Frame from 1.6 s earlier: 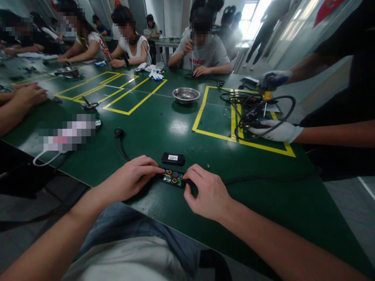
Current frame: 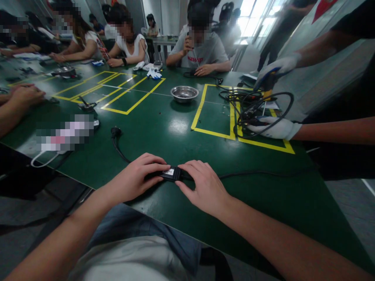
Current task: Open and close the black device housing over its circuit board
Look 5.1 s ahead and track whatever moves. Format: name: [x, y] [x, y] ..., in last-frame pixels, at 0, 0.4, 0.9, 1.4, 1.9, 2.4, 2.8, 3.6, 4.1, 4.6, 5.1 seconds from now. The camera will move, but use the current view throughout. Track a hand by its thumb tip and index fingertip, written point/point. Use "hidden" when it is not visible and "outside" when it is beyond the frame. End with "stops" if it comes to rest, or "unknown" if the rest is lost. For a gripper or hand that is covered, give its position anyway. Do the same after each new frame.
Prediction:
black housing cover with white label: [169, 173] [171, 156] [171, 157] [171, 157] [171, 157] [170, 174] [171, 174] [169, 152] [172, 155] stops
left hand: [163, 176]/[172, 170] [165, 161]/[169, 155] [150, 172]/[164, 168] [151, 170]/[165, 169] [163, 158]/[173, 153] [165, 177]/[175, 170] [167, 178]/[177, 171] [165, 156]/[164, 152] [155, 168]/[166, 156] [153, 169]/[166, 169] [159, 158]/[171, 157]
right hand: [179, 179]/[176, 172] [184, 181]/[182, 160] [187, 179]/[177, 176] [187, 179]/[178, 177] [187, 181]/[179, 178] [182, 184]/[179, 162] [180, 180]/[178, 171] [185, 176]/[181, 168] [185, 177]/[178, 175] [186, 176]/[180, 177] [186, 178]/[181, 181]

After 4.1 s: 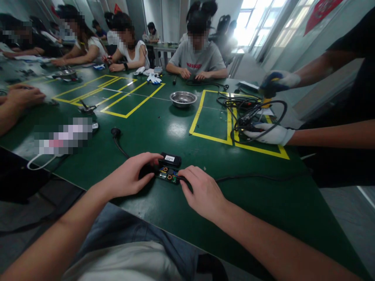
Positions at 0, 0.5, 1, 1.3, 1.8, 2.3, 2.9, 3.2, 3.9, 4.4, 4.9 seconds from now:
black housing cover with white label: [170, 159] [170, 160] [171, 159] [170, 159] [168, 176] [168, 173] [170, 165] [170, 165] [170, 165] [168, 160] [169, 177]
left hand: [153, 172]/[164, 160] [151, 173]/[164, 172] [157, 162]/[169, 161] [168, 163]/[176, 155] [167, 182]/[174, 173] [167, 178]/[170, 167] [151, 178]/[162, 173] [152, 175]/[165, 174] [165, 165]/[176, 162] [166, 165]/[172, 158] [164, 182]/[173, 175]
right hand: [183, 181]/[176, 179] [184, 180]/[177, 181] [183, 182]/[179, 185] [184, 183]/[178, 174] [177, 185]/[175, 175] [178, 185]/[175, 168] [185, 184]/[176, 182] [185, 184]/[176, 182] [182, 185]/[178, 185] [183, 186]/[179, 168] [177, 184]/[176, 176]

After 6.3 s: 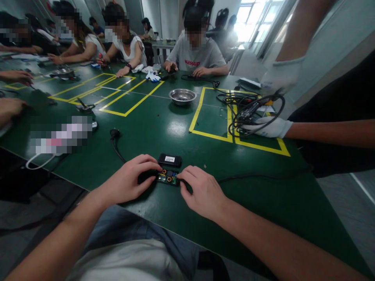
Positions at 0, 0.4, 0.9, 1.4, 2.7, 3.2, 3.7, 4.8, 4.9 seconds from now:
black housing cover with white label: [170, 160] [170, 160] [170, 160] [170, 161] [169, 177] [167, 177] [167, 177] [169, 161] [169, 161]
left hand: [154, 175]/[163, 172] [151, 174]/[162, 175] [152, 175]/[163, 175] [169, 164]/[177, 159] [167, 183]/[176, 174] [165, 183]/[174, 175] [164, 182]/[171, 173] [148, 174]/[162, 174] [146, 173]/[161, 172]
right hand: [183, 182]/[176, 183] [183, 182]/[175, 181] [183, 182]/[177, 182] [182, 182]/[177, 178] [175, 184]/[176, 175] [174, 186]/[174, 174] [175, 186]/[174, 174] [182, 181]/[174, 180] [183, 181]/[174, 180]

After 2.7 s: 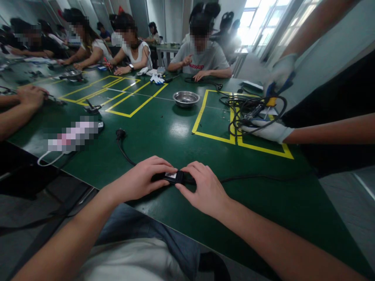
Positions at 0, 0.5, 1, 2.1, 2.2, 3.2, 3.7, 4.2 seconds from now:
black housing cover with white label: [172, 176] [170, 177] [170, 177] [172, 161] [172, 161] [172, 160] [170, 176] [174, 157]
left hand: [170, 182]/[178, 174] [167, 182]/[176, 175] [167, 181]/[174, 173] [151, 173]/[165, 173] [149, 172]/[164, 172] [168, 165]/[174, 158] [167, 181]/[175, 173] [169, 162]/[169, 160]
right hand: [178, 183]/[179, 175] [177, 186]/[177, 174] [178, 186]/[176, 174] [185, 181]/[176, 180] [185, 181]/[176, 179] [186, 183]/[181, 166] [179, 184]/[178, 176] [186, 185]/[184, 176]

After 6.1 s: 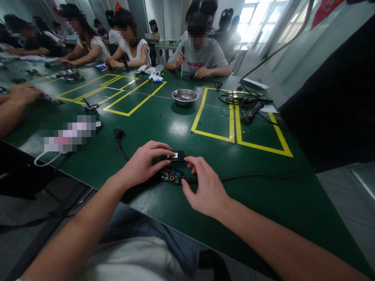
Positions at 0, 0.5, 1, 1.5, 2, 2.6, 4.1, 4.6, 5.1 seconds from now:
black housing cover with white label: [173, 155] [171, 174] [175, 158] stops
left hand: [170, 161]/[176, 157] [167, 178]/[175, 174] [172, 161]/[175, 160] [154, 173]/[165, 171] [155, 172]/[163, 169] [157, 171]/[160, 175] [166, 162]/[169, 162] [156, 173]/[166, 175] [155, 170]/[165, 170]
right hand: [186, 179]/[182, 162] [178, 180]/[178, 175] [186, 185]/[181, 174] [186, 181]/[179, 180] [187, 180]/[181, 179] [186, 178]/[183, 182] [186, 182]/[183, 180] [186, 181]/[181, 179] [187, 179]/[182, 179]

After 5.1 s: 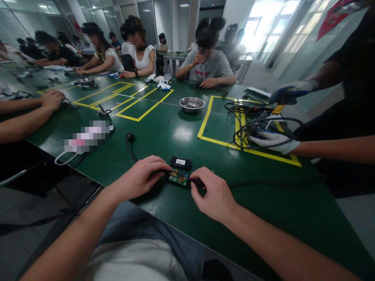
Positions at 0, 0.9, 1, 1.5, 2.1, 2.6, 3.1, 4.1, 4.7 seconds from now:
black housing cover with white label: [181, 162] [181, 163] [181, 163] [179, 178] [182, 164] [182, 164] [182, 164] [182, 164] [180, 179]
left hand: [163, 173]/[172, 173] [173, 164]/[182, 161] [177, 166]/[185, 161] [176, 183]/[184, 176] [177, 165]/[178, 166] [164, 175]/[172, 176] [163, 175]/[166, 177] [173, 165]/[181, 164] [176, 183]/[184, 176]

